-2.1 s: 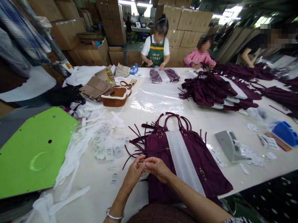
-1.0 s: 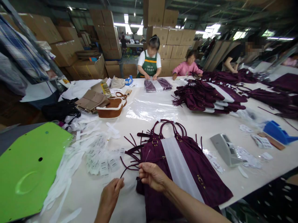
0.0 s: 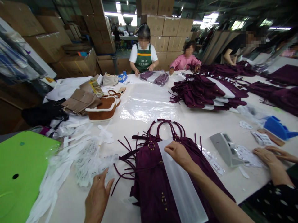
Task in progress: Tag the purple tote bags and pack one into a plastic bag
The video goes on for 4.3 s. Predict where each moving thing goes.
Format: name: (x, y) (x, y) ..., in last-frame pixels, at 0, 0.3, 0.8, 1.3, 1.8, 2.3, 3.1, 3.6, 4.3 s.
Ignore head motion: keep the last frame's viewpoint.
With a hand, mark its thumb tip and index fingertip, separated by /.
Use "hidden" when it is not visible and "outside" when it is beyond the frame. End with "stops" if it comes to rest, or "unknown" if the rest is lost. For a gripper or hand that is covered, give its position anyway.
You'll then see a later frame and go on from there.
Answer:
purple tote bag with white band: (177, 180) (178, 175) stops
left hand: (112, 178)/(110, 169) (145, 149)/(148, 147) (147, 147)/(151, 143) (147, 147)/(149, 148) (150, 150)/(148, 152) (151, 148)/(150, 149) (153, 149)/(153, 151) stops
right hand: (165, 149)/(165, 154) (156, 148)/(154, 148) (153, 146)/(152, 147) (153, 149)/(153, 147) (154, 164)/(152, 161) (156, 150)/(156, 150) (157, 149)/(157, 151) (154, 149)/(156, 151) (154, 149)/(154, 150)

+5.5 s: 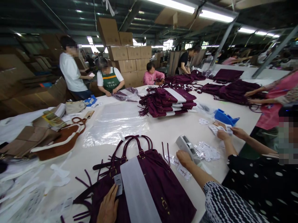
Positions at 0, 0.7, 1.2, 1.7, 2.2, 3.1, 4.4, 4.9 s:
small white hang tag: (176, 161) (177, 161) (122, 207) (107, 219) (114, 204) (115, 197) (102, 173) (104, 175)
left hand: (116, 199)/(119, 185) (115, 197)/(114, 185) (128, 202)/(133, 197) (110, 217)/outside (104, 175)/(108, 175) (110, 171)/(113, 171) (95, 175)/(97, 177) (97, 174)/(101, 174)
right hand: (180, 156)/(178, 157) (175, 152)/(178, 152) (124, 208)/(129, 206) outside/(110, 222) (107, 178)/(112, 179) (111, 172)/(111, 175) (103, 174)/(106, 170) (105, 174)/(106, 177)

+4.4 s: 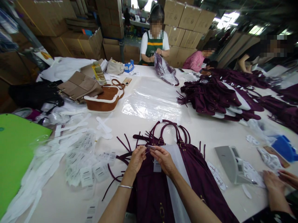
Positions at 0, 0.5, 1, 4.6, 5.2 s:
left hand: (145, 147)/(144, 149) (147, 147)/(147, 148) (145, 148)/(146, 148) (121, 203)/(123, 202) outside/(120, 214)
right hand: (155, 151)/(154, 147) (150, 149)/(151, 153) (153, 149)/(152, 145) unknown

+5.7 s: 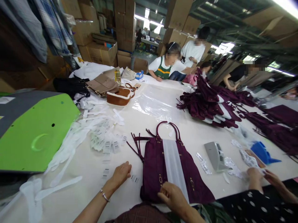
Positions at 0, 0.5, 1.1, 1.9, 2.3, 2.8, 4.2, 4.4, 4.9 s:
translucent barcode tag: (135, 178) (135, 178) (136, 175) (158, 164) (164, 163) (167, 165) hidden hidden hidden
translucent barcode tag: hidden hidden hidden hidden (118, 210) hidden (117, 196) (110, 166) (111, 161)
left hand: (127, 175)/(129, 173) (131, 176)/(133, 172) (132, 174)/(130, 171) (153, 176)/(152, 164) (144, 172)/(143, 177) (146, 175)/(145, 179) (112, 200)/(115, 197) (112, 170)/(112, 162) (155, 139)/(158, 139)
right hand: (161, 196)/(161, 197) (152, 196)/(150, 194) (139, 184)/(141, 167) (155, 166)/(156, 165) (162, 164)/(162, 164) (151, 171)/(148, 166) (172, 148)/(171, 151) (171, 146)/(170, 149) (168, 142)/(166, 144)

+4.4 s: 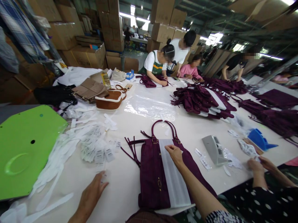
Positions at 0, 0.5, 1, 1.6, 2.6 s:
left hand: (105, 181)/(106, 172) (150, 141)/(153, 140) (152, 140)/(155, 139) (151, 143)/(153, 143) (157, 140)/(155, 143)
right hand: (167, 146)/(166, 149) (163, 142)/(162, 145) (159, 140)/(158, 143) (165, 145)/(162, 143) (158, 144)/(157, 143)

